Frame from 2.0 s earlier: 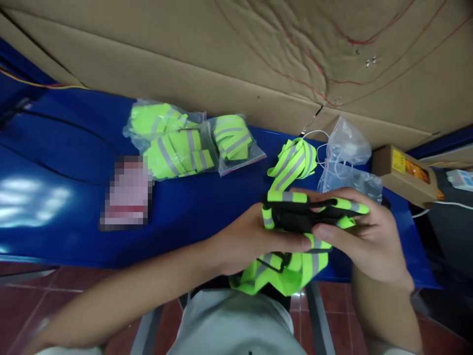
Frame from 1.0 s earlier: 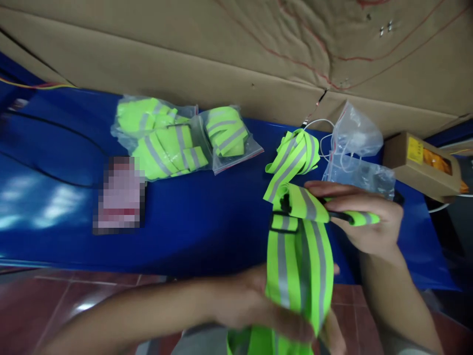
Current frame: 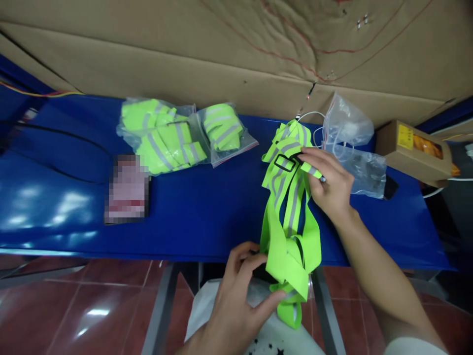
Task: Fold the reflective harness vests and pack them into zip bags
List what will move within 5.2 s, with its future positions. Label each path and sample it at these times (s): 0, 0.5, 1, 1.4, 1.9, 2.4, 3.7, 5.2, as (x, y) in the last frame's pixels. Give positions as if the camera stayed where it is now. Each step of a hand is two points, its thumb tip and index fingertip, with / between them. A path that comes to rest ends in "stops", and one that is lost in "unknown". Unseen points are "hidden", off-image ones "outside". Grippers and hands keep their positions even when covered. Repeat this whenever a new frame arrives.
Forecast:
neon reflective harness vest: (291, 222) (287, 221) (303, 224) (290, 229) (258, 216) (264, 206) (268, 196) (278, 203)
left hand: (278, 285)/(269, 258) (233, 274)/(227, 266) (287, 279)/(283, 262) (255, 328)/(247, 293) (214, 266)/(201, 253) (259, 262)/(275, 236) (289, 238)/(281, 230) (232, 221)/(246, 208)
right hand: (311, 171)/(297, 159) (324, 159)/(316, 146) (317, 162)/(309, 150) (317, 161)/(309, 149) (316, 161)/(309, 150) (317, 161)/(309, 150) (338, 164)/(338, 141) (333, 164)/(319, 145)

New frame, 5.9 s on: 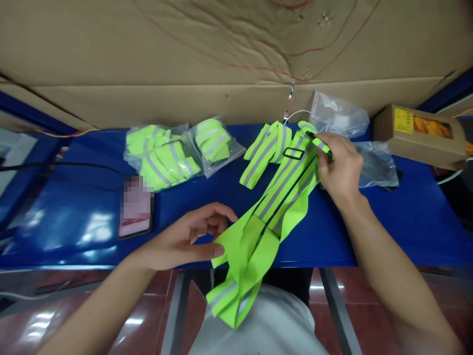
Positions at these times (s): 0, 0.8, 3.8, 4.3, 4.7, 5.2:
neon reflective harness vest: (268, 217) (277, 199) hidden (290, 212) (306, 194) (294, 216)
left hand: (226, 248)/(235, 224) (235, 213)/(229, 194) unknown
right hand: (322, 151)/(312, 137) (326, 143)/(321, 132) unknown

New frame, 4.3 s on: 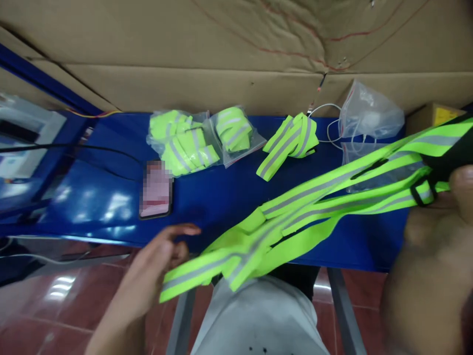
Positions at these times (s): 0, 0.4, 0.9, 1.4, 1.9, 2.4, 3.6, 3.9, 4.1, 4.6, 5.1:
neon reflective harness vest: (310, 209) (331, 192) (318, 213) (321, 202) (322, 193) (297, 192) (278, 207) (275, 201) (275, 202) (271, 207) (267, 205)
left hand: (173, 241)/(195, 234) (240, 310)/(245, 305) (262, 354)/(281, 293) (243, 274)/(245, 269) (306, 165)/(311, 133) (288, 178)/(277, 173) (295, 189)/(302, 190) (292, 181)/(297, 168) (296, 184)/(303, 168) (269, 175)/(316, 196) (288, 179)/(299, 175)

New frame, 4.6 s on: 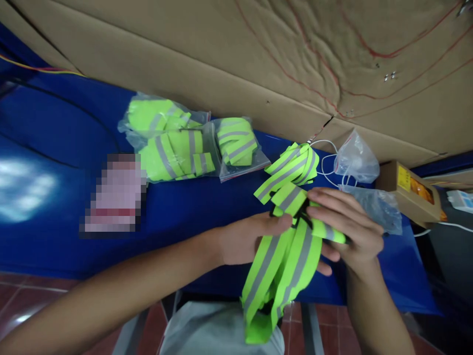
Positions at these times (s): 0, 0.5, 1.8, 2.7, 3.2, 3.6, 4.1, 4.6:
neon reflective harness vest: (287, 251) (272, 240) (283, 239) (286, 235) (284, 222) (283, 222) (284, 217) (287, 215)
left hand: (303, 224)/(334, 245) (303, 218)/(306, 211) (284, 241)/(294, 210) (301, 240)/(304, 218) (310, 244)/(311, 211) (294, 246)/(300, 226) (309, 229)/(308, 211) (305, 228)/(300, 218)
right hand: (316, 230)/(307, 214) (300, 220)/(299, 180) (288, 237)/(282, 200) (293, 223)/(285, 215) (294, 223)/(281, 207) (289, 221)/(275, 208) (300, 224)/(283, 208) (292, 222)/(297, 189)

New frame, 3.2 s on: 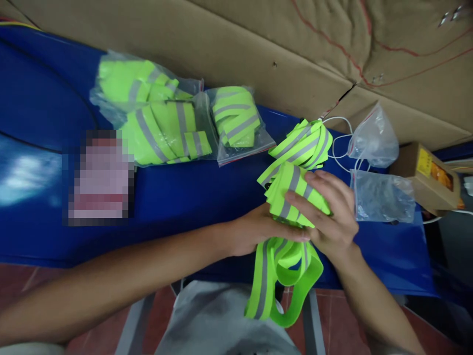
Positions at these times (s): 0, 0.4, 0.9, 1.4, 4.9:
neon reflective harness vest: (292, 212) (290, 212) (291, 206) (295, 205) (301, 224)
left hand: (322, 239)/(323, 200) (301, 237)/(308, 216) (322, 222)/(319, 200) (317, 221)/(309, 207) (314, 240)/(316, 230)
right hand: (304, 214)/(289, 195) (298, 212)/(282, 197) (310, 214)/(292, 197) (300, 211)/(308, 175) (291, 236)/(292, 198)

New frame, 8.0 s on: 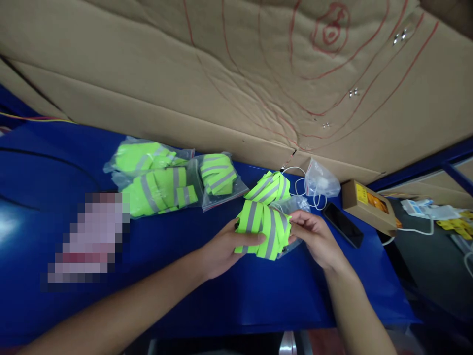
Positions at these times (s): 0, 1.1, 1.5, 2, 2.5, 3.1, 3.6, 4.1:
neon reflective harness vest: (263, 230) (256, 220) (249, 213) (249, 212) (255, 218) (262, 233) (269, 239) (273, 254)
clear plastic zip bag: (294, 215) (292, 200) (279, 189) (284, 201) (282, 216) (276, 207) (275, 212) (273, 219)
left hand: (270, 238)/(273, 223) (267, 226)/(260, 207) (258, 214)/(252, 202) (257, 215)/(250, 205) (263, 220)/(254, 204) (243, 241)/(271, 222) (258, 237)/(268, 236) (270, 255)/(278, 252)
right hand: (284, 226)/(284, 226) (278, 232)/(276, 228) (272, 230)/(272, 235) (263, 240)/(266, 250) (265, 241)/(265, 250) (279, 230)/(274, 226) (279, 232)/(277, 225) (275, 237)/(267, 232)

